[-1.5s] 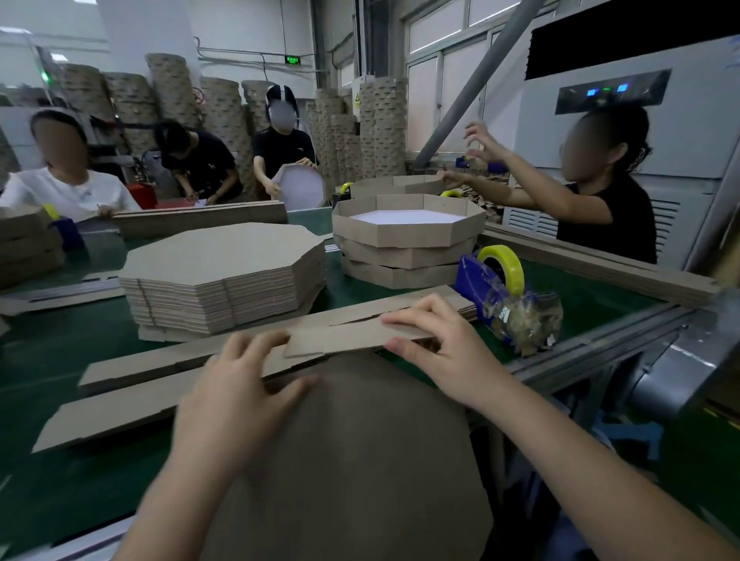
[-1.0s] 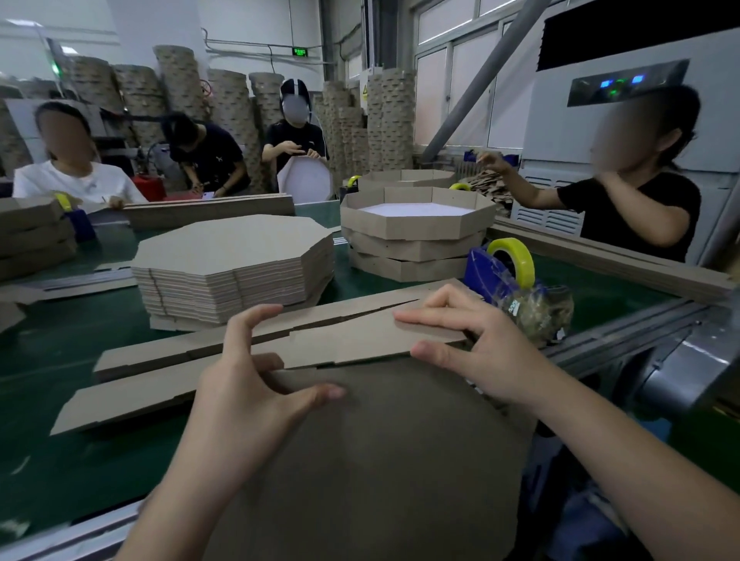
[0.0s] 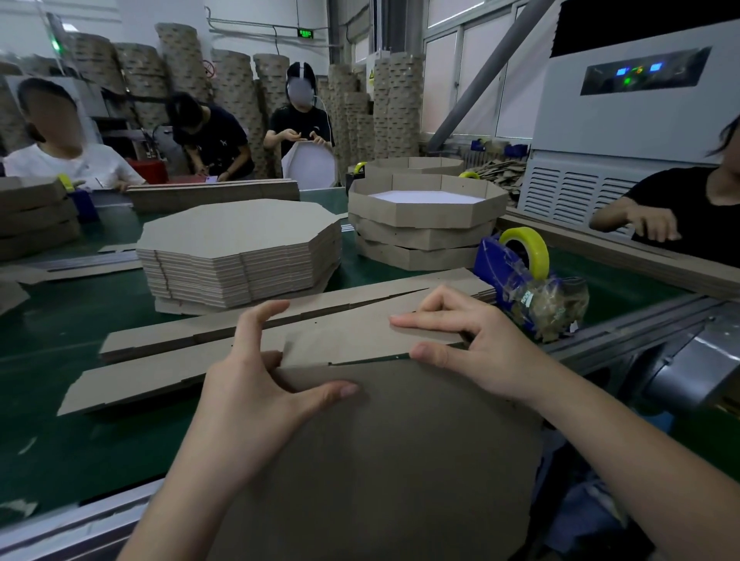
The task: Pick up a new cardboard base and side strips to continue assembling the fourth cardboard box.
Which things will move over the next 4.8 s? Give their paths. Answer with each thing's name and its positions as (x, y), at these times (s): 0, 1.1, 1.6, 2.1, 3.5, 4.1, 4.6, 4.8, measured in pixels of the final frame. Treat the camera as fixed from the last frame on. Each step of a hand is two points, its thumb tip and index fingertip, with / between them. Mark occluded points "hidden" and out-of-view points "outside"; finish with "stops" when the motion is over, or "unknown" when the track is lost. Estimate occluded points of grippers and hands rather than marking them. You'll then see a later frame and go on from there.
polygonal cardboard base: (387, 480) (384, 484) (407, 468) (414, 460) (418, 453) (401, 471) stops
creased cardboard side strip: (376, 335) (413, 352) (436, 347) (441, 349) (449, 349) (445, 350) (442, 353) (450, 353)
piece of clear tape: hidden hidden hidden hidden (579, 306) (425, 368) (421, 377) (422, 379)
left hand: (359, 402)/(298, 298) (397, 370)/(416, 337) (408, 371)/(435, 345) (414, 365)/(429, 350) (421, 367)/(433, 354) (414, 377)/(429, 352) (413, 383)/(420, 352) (420, 387)/(436, 351)
right hand: (409, 350)/(389, 311) (420, 378)/(391, 332) (484, 296)/(468, 291) (553, 267)/(560, 285) (583, 302)/(586, 306) (427, 371)/(432, 386) (425, 371)/(421, 398) (425, 373)/(416, 398)

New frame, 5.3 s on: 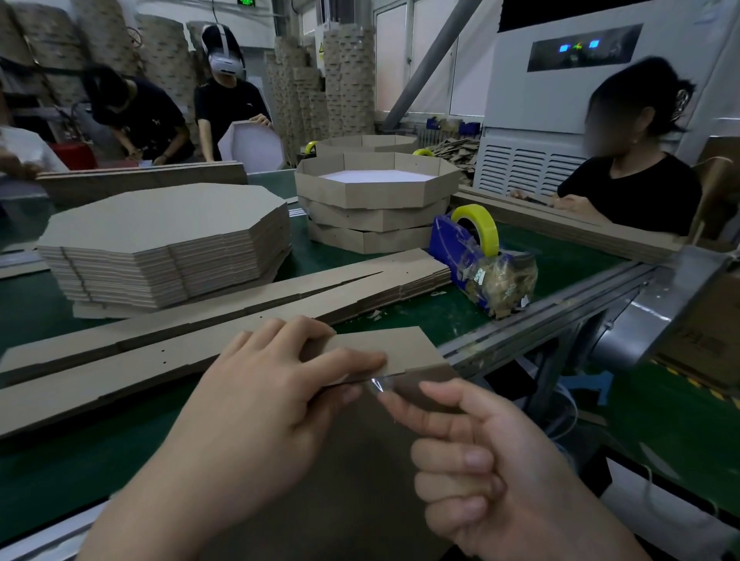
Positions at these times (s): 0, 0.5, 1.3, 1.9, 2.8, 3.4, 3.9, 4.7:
polygonal cardboard base: (341, 492) (357, 499) (348, 492) (356, 498) (389, 512) (386, 514) (373, 507) (371, 483)
creased cardboard side strip: (387, 349) (404, 357) (400, 349) (405, 353) (411, 379) (405, 384) (400, 384) (418, 373)
piece of clear tape: (377, 383) (392, 401) (389, 383) hidden hidden hidden hidden hidden
left hand: (354, 387)/(380, 365) (375, 392)/(400, 371) (368, 378)/(392, 356) (403, 367)/(383, 367) (466, 404)/(454, 320) (380, 459)/(391, 390) (384, 418)/(386, 406) (398, 397)/(396, 397)

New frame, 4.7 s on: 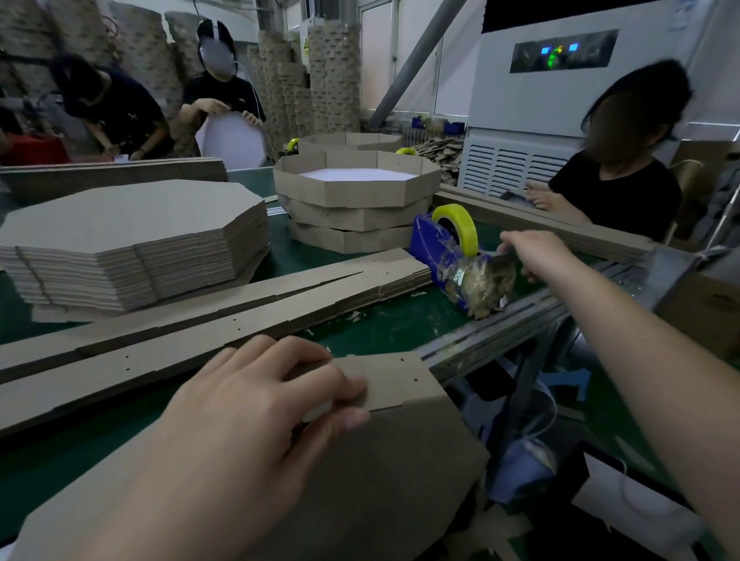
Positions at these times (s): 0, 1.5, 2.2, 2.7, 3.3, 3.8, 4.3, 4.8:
polygonal cardboard base: (335, 497) (328, 516) (329, 528) (327, 535) (330, 526) (341, 532) (337, 540) (334, 534)
creased cardboard side strip: (387, 379) (371, 375) (378, 381) (376, 381) (356, 376) (363, 392) (329, 403) (339, 392)
left hand: (365, 406)/(365, 405) (347, 445)/(343, 406) (339, 458)/(360, 394) (367, 387)/(333, 419) (327, 439)/(314, 378) unknown
right hand: (500, 234)/(495, 252) (329, 444)/(343, 426) (366, 427)/(341, 454) (347, 445)/(320, 454) (417, 364)/(380, 356) (428, 368)/(423, 391) (403, 374)/(401, 390) (394, 367)/(396, 392)

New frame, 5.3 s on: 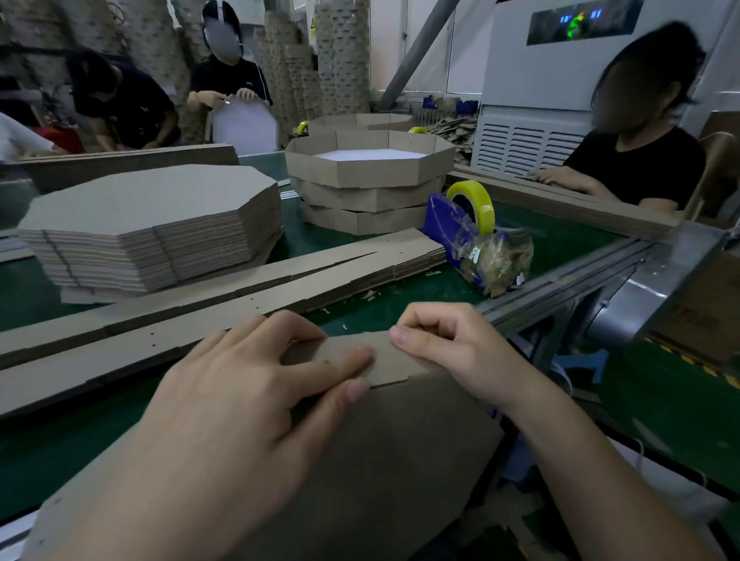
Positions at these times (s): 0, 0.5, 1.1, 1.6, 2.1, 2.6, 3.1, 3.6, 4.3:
polygonal cardboard base: (353, 486) (351, 481) (358, 473) (356, 476) (353, 489) (357, 496) (362, 496) (352, 488) (367, 491)
creased cardboard side strip: (358, 353) (370, 352) (375, 348) (381, 347) (384, 350) (371, 359) (399, 355) (377, 355) (377, 360)
piece of clear tape: hidden hidden hidden (539, 266) (406, 367) (384, 385) (389, 382) hidden hidden
left hand: (361, 378)/(378, 363) (359, 377)/(373, 355) (366, 372)/(377, 353) (372, 373)/(377, 352) (363, 410)/(374, 359) (363, 422)/(367, 349) (395, 363)/(367, 389) (359, 431)/(350, 355) (363, 427)/(384, 339)
right hand: (388, 330)/(397, 356) (445, 270)/(431, 281) (506, 224)/(505, 225) (545, 264)/(546, 279) (371, 412)/(379, 406) (389, 388)/(367, 411) (386, 417)/(365, 441) (437, 346)/(424, 319) (451, 341)/(431, 332)

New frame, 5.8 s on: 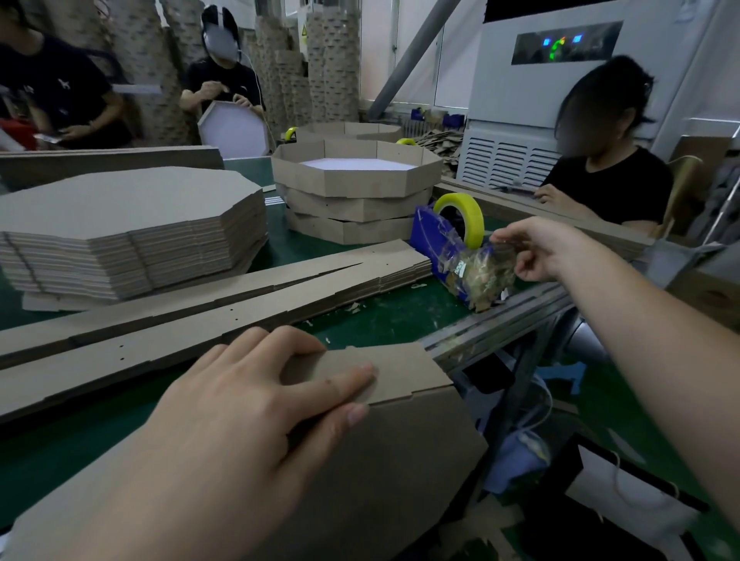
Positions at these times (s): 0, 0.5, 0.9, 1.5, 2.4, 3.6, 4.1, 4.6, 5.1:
polygonal cardboard base: (335, 497) (335, 482) (335, 491) (339, 505) (322, 521) (246, 560) outside (121, 546) (56, 557)
creased cardboard side strip: (376, 370) (379, 365) (380, 366) (375, 366) (348, 371) (277, 385) (191, 400) (127, 409) (52, 432)
piece of clear tape: hidden (495, 226) (518, 280) (372, 400) (355, 412) hidden hidden hidden hidden
left hand: (358, 402)/(378, 376) (356, 395)/(375, 370) (359, 396)/(370, 371) (357, 412)/(348, 390) (316, 430)/(361, 388) (273, 445)/(276, 432) (197, 492)/(191, 453) (108, 489)/(119, 417) (43, 525)/(36, 448)
right hand: (494, 242)/(491, 243) (509, 230)/(508, 230) (525, 283)/(534, 296) (365, 432)/(360, 419) (363, 449)/(332, 452) (404, 337)/(380, 371) (262, 289)/(259, 287) (164, 312)/(176, 290) (158, 312)/(168, 289)

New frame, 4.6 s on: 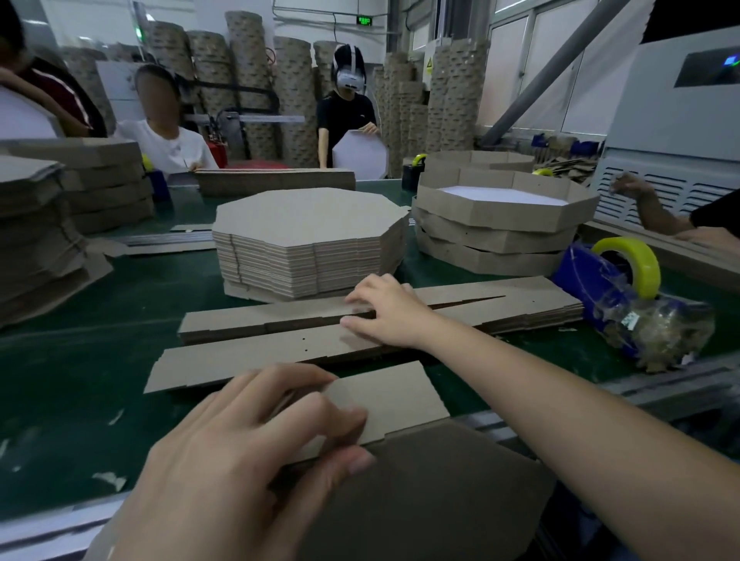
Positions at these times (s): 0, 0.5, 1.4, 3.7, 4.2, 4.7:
polygonal cardboard base: (387, 520) (365, 514) outside outside (562, 555) (546, 529)
creased cardboard side strip: (382, 403) (351, 410) (374, 436) (418, 426) (463, 410) (465, 397)
creased cardboard side strip: (370, 303) (374, 303) (409, 48) (555, 417) (596, 423) (576, 406)
left hand: (374, 468)/(373, 408) (350, 484)/(342, 420) (432, 516)/(363, 432) (516, 497)/(530, 422) (552, 462)/(578, 425) (543, 450)/(569, 415)
right hand: (337, 315)/(342, 297) (326, 314)/(330, 294) (397, 78)/outside (631, 433)/(577, 376) (632, 450)/(559, 379) (595, 395)/(539, 372)

